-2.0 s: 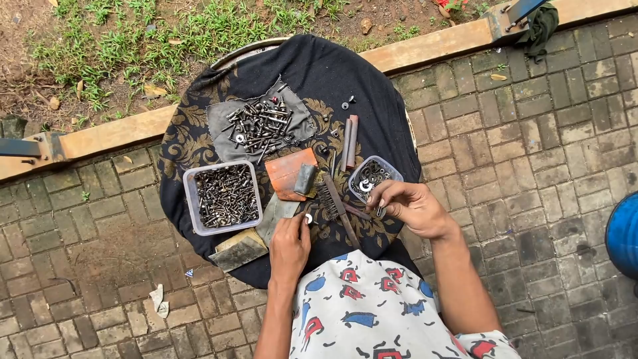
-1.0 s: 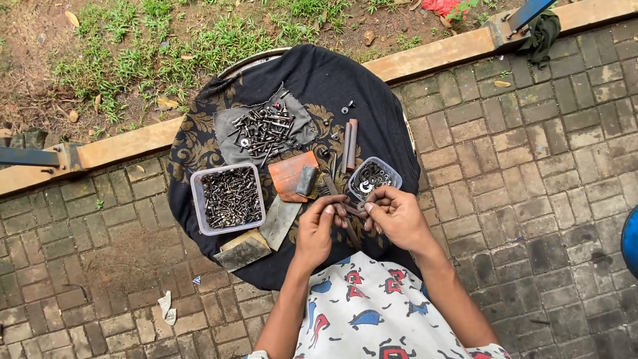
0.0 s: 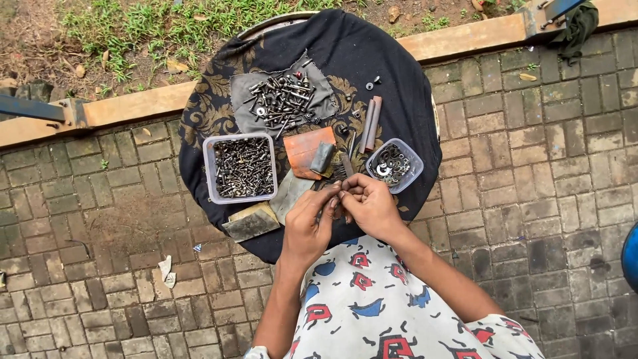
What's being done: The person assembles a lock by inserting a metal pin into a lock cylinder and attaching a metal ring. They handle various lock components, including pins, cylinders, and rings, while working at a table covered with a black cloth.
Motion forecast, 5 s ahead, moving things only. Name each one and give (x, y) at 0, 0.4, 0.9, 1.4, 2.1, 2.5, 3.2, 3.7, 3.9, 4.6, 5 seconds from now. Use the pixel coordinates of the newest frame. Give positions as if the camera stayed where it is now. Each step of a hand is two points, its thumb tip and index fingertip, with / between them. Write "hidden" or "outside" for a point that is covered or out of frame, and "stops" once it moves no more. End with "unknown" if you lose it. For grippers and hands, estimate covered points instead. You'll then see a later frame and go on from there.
metal bolt-like pin: (339, 196) (329, 201) (333, 201) (333, 202) (336, 204) (339, 205) (337, 205) (343, 212) (341, 213) (311, 224) (321, 215)
left hand: (332, 197)/(339, 187) (333, 205)/(327, 178) (332, 211)/(323, 189) (327, 199)/(326, 197) (324, 203)/(330, 198) (331, 208)/(337, 200) (331, 211)/(333, 205) (338, 217)/(339, 206) (334, 212)/(335, 205) (305, 215)/(305, 213) (316, 212)/(317, 213)
right hand: (342, 193)/(339, 191) (337, 196)/(333, 192) (340, 195)/(338, 192) (343, 201)/(336, 197) (341, 204)/(339, 197) (351, 203)/(346, 195) (344, 202)/(342, 199) (345, 209)/(343, 208) (341, 207)/(338, 206) (338, 226)/(330, 220) (401, 169)/(399, 168)

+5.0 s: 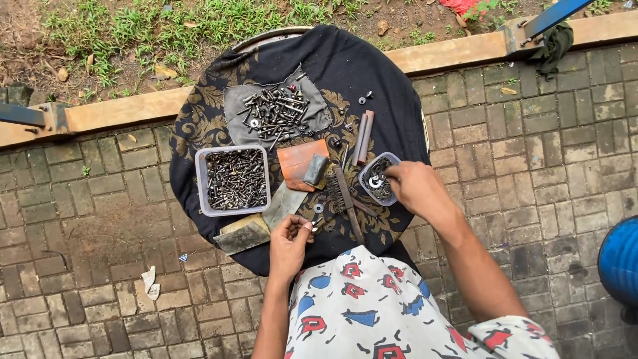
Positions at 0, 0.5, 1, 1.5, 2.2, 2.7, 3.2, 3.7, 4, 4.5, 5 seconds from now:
metal bolt-like pin: (313, 226) (311, 221) (314, 221) (333, 217) stops
small thin metal ring: hidden hidden hidden (345, 215) (337, 218) (330, 216) (332, 213) (335, 211) (335, 213) (340, 215) (389, 183)
left hand: (308, 224)/(309, 225) (305, 221)/(307, 222) (306, 221)/(308, 222) (323, 217)/(324, 217) (325, 216)/(326, 215) (317, 213)/(324, 215) (332, 224)/(330, 206) (331, 223)/(332, 211) (331, 223)/(335, 211) (337, 223)/(338, 212) (332, 222)/(333, 213)
right hand: (392, 181)/(389, 180) (384, 181)/(389, 187) (382, 188)/(384, 188) (353, 215)/(349, 214) (347, 215)/(342, 215) (338, 216)/(335, 216) (337, 213)/(336, 215) (343, 214)/(340, 215) (342, 216)/(340, 216) (343, 221)/(343, 223) (393, 188)/(392, 185)

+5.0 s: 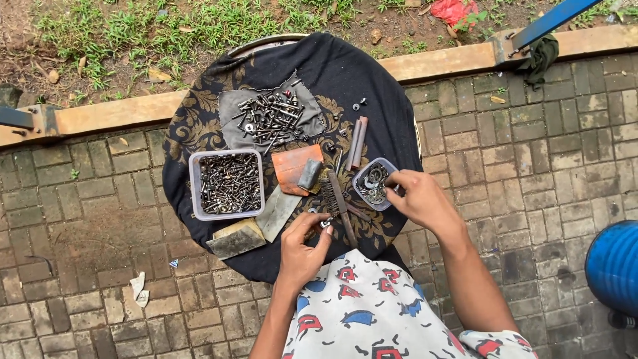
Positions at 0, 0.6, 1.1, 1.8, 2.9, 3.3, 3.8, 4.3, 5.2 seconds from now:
shiny metal washer: hidden hidden hidden (375, 188) (338, 222) (335, 224) (330, 224) (331, 224) hidden
right hand: (388, 191)/(386, 189) (379, 190)/(380, 190) (375, 194)/(375, 192) (379, 188)/(374, 186) (349, 219)/(344, 216) (341, 221)/(336, 219) (339, 223)/(334, 221) (339, 221)/(333, 219) (336, 218)/(326, 213)

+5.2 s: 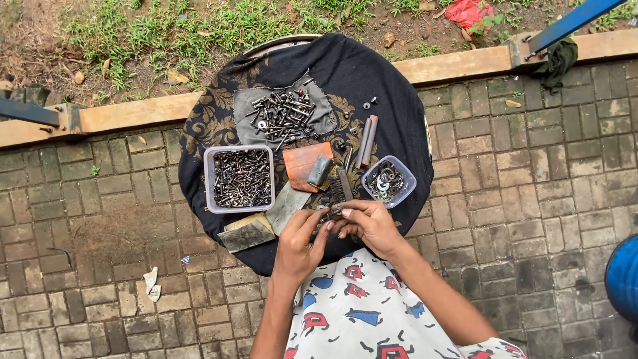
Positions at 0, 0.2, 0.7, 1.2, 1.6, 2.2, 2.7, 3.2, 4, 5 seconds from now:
metal bolt-like pin: (332, 211) (330, 212) (334, 211) (334, 218) (337, 224) (344, 223) (345, 222) (341, 217) stops
left hand: (328, 223)/(328, 210) (326, 219)/(326, 207) (323, 217)/(326, 207) (322, 223)/(330, 215) (327, 227)/(336, 219) (333, 224)/(342, 217) (340, 220)/(349, 211) (346, 224)/(345, 205) (347, 219)/(349, 205) (340, 216)/(341, 204)
right hand: (344, 213)/(334, 208) (344, 212)/(338, 203) (347, 212)/(345, 204) (351, 221)/(343, 214) (351, 226)/(342, 216) (356, 224)/(346, 216) (351, 224)/(343, 216) (348, 217)/(342, 212) (351, 219)/(344, 215) (389, 191)/(390, 194)

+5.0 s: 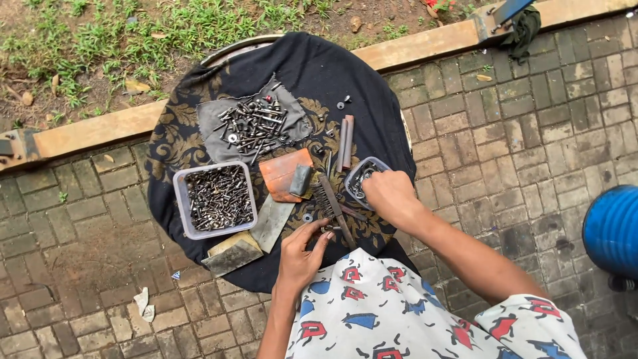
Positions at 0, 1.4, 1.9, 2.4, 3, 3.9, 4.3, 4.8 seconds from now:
metal bolt-like pin: (328, 228) (324, 262) (337, 286) (308, 308) (290, 295) hidden hidden (312, 256)
small silver ring: hidden (329, 270) (338, 285) (308, 308) (287, 298) hidden hidden hidden
left hand: (328, 230)/(328, 218) (323, 264)/(320, 254) (337, 279)/(333, 270) (323, 307)/(306, 285) (294, 299)/(291, 290) (279, 281)/(276, 277) (278, 275)/(280, 270) (299, 270)/(297, 272)
right hand: (374, 191)/(376, 194) (337, 275)/(337, 278) (347, 296)/(344, 293) (318, 321)/(312, 318) (304, 288)/(296, 284) (289, 271)/(285, 265) (292, 265)/(288, 260) (306, 262)/(304, 255)

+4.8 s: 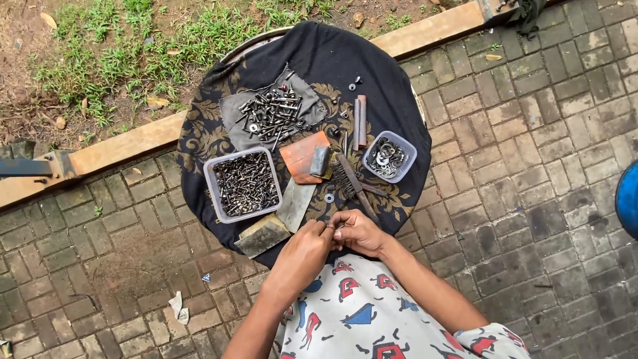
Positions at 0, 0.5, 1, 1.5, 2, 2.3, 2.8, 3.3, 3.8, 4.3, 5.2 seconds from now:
metal bolt-like pin: (338, 226) (367, 218) (396, 201) (394, 186) (373, 177) (368, 180) (347, 196) (351, 203) (357, 215) (345, 233) (313, 233)
small dark metal ring: hidden hidden hidden hidden hidden hidden hidden (361, 185) (361, 203) (349, 229) (316, 231)
left hand: (328, 237)/(326, 240) (364, 229)/(359, 223) (391, 207)/(392, 200) (391, 191)/(392, 182) (370, 186)/(368, 178) (368, 188)/(364, 181) (351, 195)/(344, 186) (355, 205)/(348, 196) (356, 225)/(352, 216) (345, 240)/(340, 229) (320, 241)/(306, 220)
right hand: (333, 235)/(330, 229) (362, 226)/(360, 223) (384, 212)/(387, 201) (386, 198)/(385, 183) (401, 159)/(400, 156) (387, 166)/(392, 169) (388, 164)/(389, 164) (367, 186)/(362, 182) (366, 199)/(360, 198) (356, 229)/(347, 220) (321, 236)/(314, 229)

